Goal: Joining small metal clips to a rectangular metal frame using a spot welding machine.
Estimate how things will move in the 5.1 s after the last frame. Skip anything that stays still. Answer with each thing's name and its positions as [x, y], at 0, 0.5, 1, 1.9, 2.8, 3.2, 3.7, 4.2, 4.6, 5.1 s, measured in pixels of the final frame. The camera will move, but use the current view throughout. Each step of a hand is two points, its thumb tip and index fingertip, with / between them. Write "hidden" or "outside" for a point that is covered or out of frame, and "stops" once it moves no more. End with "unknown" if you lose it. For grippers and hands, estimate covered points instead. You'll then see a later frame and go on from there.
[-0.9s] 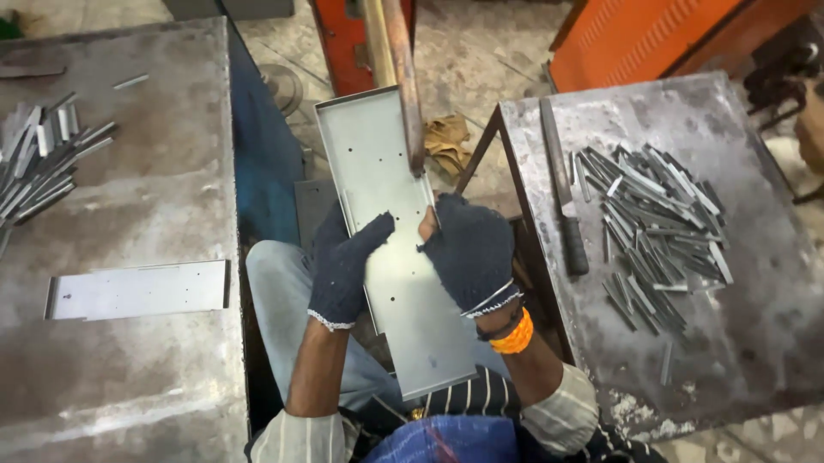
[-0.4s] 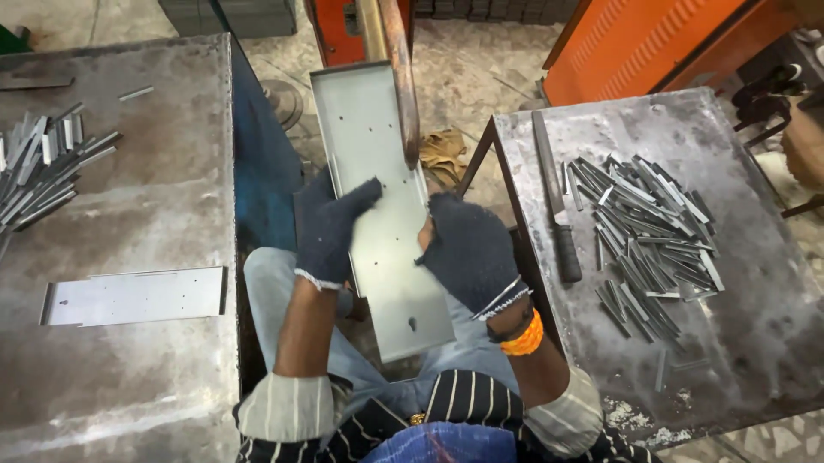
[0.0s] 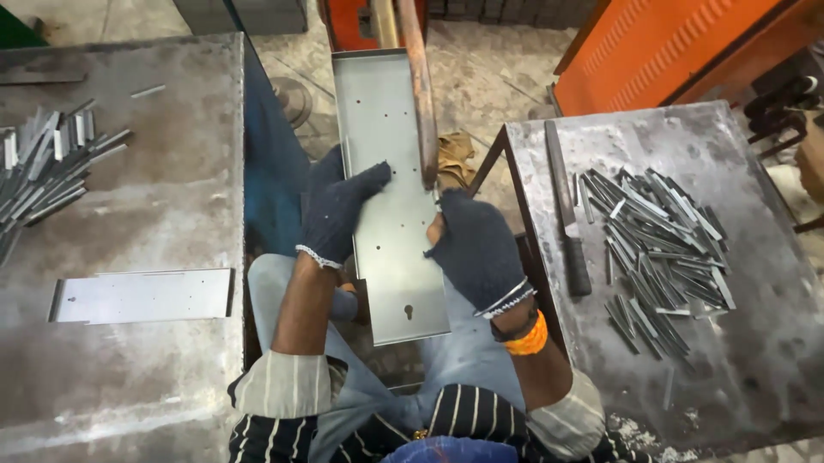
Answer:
rectangular metal frame with holes: [390, 199] [389, 212] [391, 232] [219, 378] [129, 462] outside outside outside hidden hidden
rectangular metal frame with holes: [142, 296] [142, 296] [142, 296] [142, 296] [142, 296] [142, 296] [212, 280] [237, 246] [351, 266] [473, 280]
small metal clip: hidden hidden hidden hidden [255, 333] [260, 328] [303, 304] [345, 273] [460, 255] [477, 249]
left hand: [382, 170]/[381, 156] [383, 181]/[382, 162] [385, 208]/[385, 186] [245, 342]/[229, 322] [136, 461]/[124, 460] [170, 380]/[131, 381] [274, 268]/[227, 236] [268, 243]/[217, 229] [326, 238]/[334, 232] [452, 257]/[452, 247]
right hand: [434, 222]/[445, 219] [432, 244]/[443, 234] [441, 261]/[443, 229] [268, 320]/[297, 305] [255, 336]/[272, 327] [258, 332]/[277, 324] [300, 310]/[317, 309] [344, 276]/[354, 282] [463, 258]/[461, 263] [607, 251]/[625, 259]

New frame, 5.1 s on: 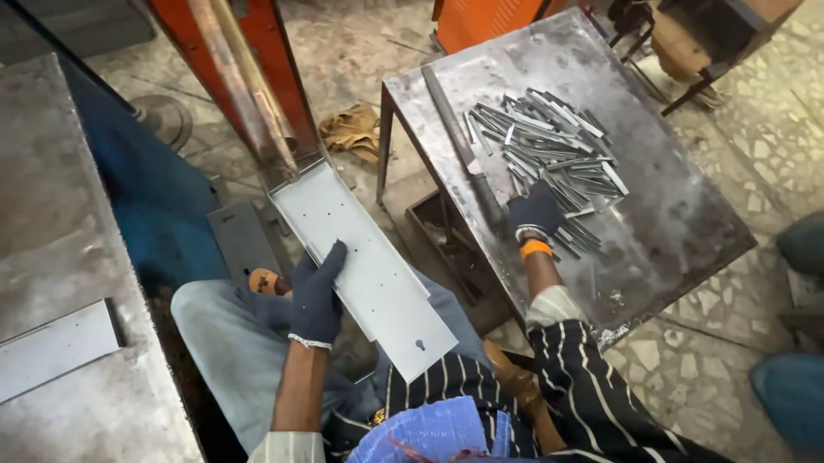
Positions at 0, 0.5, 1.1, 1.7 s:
rectangular metal frame with holes: [362, 268] [316, 271] [265, 293] [223, 312]
small metal clip: [365, 233] [378, 222] [333, 250] hidden
left hand: [340, 249]/[341, 238] [322, 256]/[327, 246] [322, 268]/[324, 255] [303, 284]/[305, 271]
right hand: [508, 194]/[526, 197] [391, 234]/[405, 231] [339, 252]/[342, 249] [333, 260]/[340, 241]

